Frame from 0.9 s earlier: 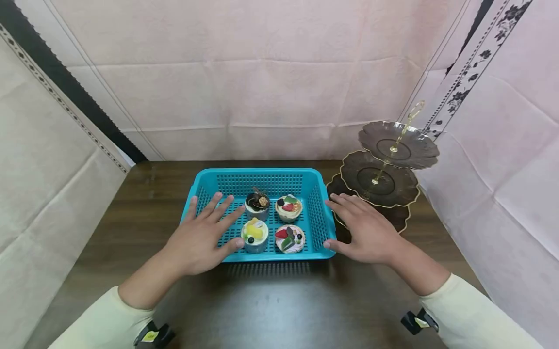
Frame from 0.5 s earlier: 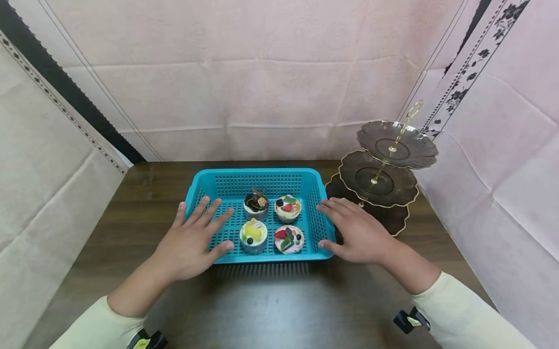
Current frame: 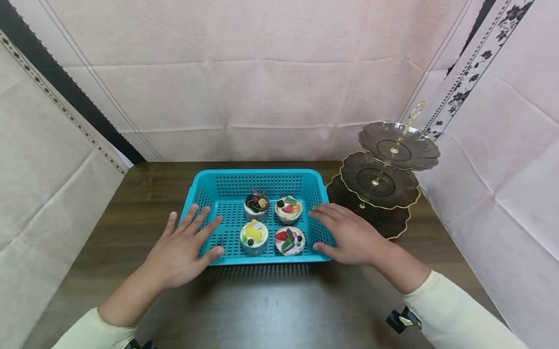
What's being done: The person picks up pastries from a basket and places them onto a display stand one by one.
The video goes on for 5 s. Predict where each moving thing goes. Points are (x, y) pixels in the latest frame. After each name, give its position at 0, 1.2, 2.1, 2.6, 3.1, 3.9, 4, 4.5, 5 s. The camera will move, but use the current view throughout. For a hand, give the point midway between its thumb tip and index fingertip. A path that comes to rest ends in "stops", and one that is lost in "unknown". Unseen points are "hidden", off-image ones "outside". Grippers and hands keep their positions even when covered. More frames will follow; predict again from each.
cupcake with strawberry, leaf and blueberry: (289, 241) (289, 241) (289, 242) (288, 242) (286, 242) (285, 223) (286, 220) (295, 208) (317, 185)
right hand: (310, 231) (298, 237) (291, 240) (290, 240) (286, 242) (284, 223) (285, 220) (296, 207) (318, 186)

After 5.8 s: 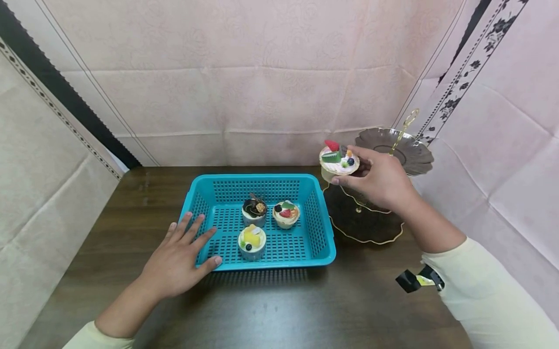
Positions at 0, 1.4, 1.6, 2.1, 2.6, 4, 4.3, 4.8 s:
cupcake with strawberry, leaf and blueberry: (339, 163) (372, 142) (374, 141) (377, 141) (378, 142) (377, 144) stops
right hand: (341, 164) (370, 143) (373, 142) (374, 144) (375, 147) (384, 141) (362, 153) (323, 189)

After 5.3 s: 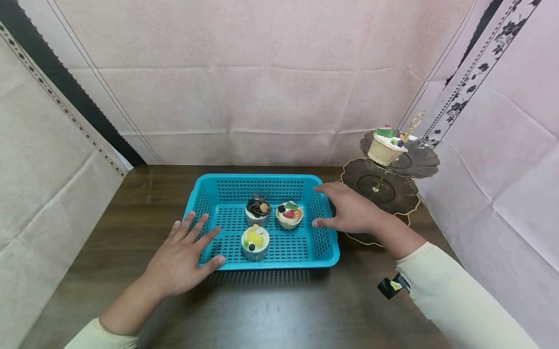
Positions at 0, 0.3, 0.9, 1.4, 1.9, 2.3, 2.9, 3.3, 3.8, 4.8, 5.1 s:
cupcake with blackberry, strawberry and orange: (289, 215) (289, 215) (289, 215) (289, 215) (289, 215) (289, 215) (288, 214) (288, 214) (287, 215) (289, 199) (294, 195)
right hand: (312, 205) (306, 209) (299, 212) (296, 213) (293, 214) (291, 214) (291, 215) (290, 216) (289, 213) (290, 199) (295, 195)

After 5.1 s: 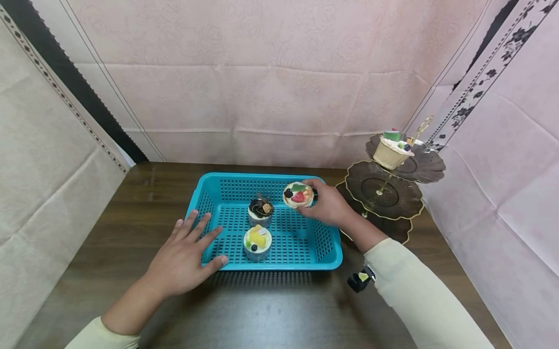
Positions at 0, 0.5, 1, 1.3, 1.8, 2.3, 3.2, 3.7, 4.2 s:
cupcake with blackberry, strawberry and orange: (298, 196) (301, 195) (309, 195) (314, 193) (327, 191) (341, 187) (367, 179) (382, 175) (398, 171)
right hand: (299, 196) (302, 194) (311, 195) (316, 194) (329, 192) (344, 188) (369, 180) (385, 175) (401, 172)

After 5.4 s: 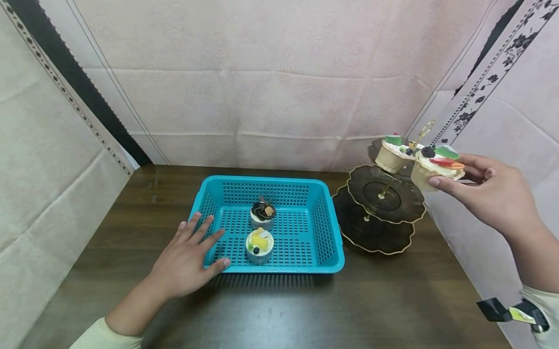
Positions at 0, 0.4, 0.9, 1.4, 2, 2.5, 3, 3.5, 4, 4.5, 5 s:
right hand: (440, 171) (445, 170) (450, 168) (445, 166) (439, 164) (434, 165) (438, 162) (464, 149) (421, 161) (358, 194) (323, 209)

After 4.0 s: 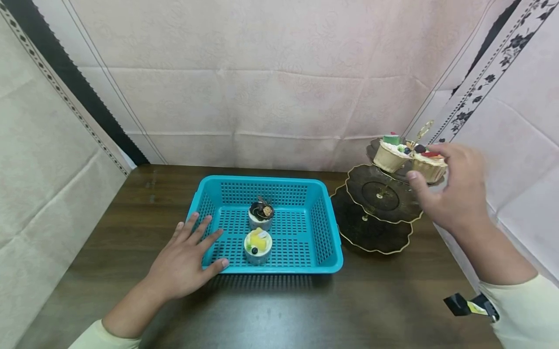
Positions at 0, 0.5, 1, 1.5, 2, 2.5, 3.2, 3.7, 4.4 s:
right hand: (419, 160) (357, 194) (322, 209) (296, 221) (282, 230) (271, 237) (264, 242) (261, 244) (256, 243)

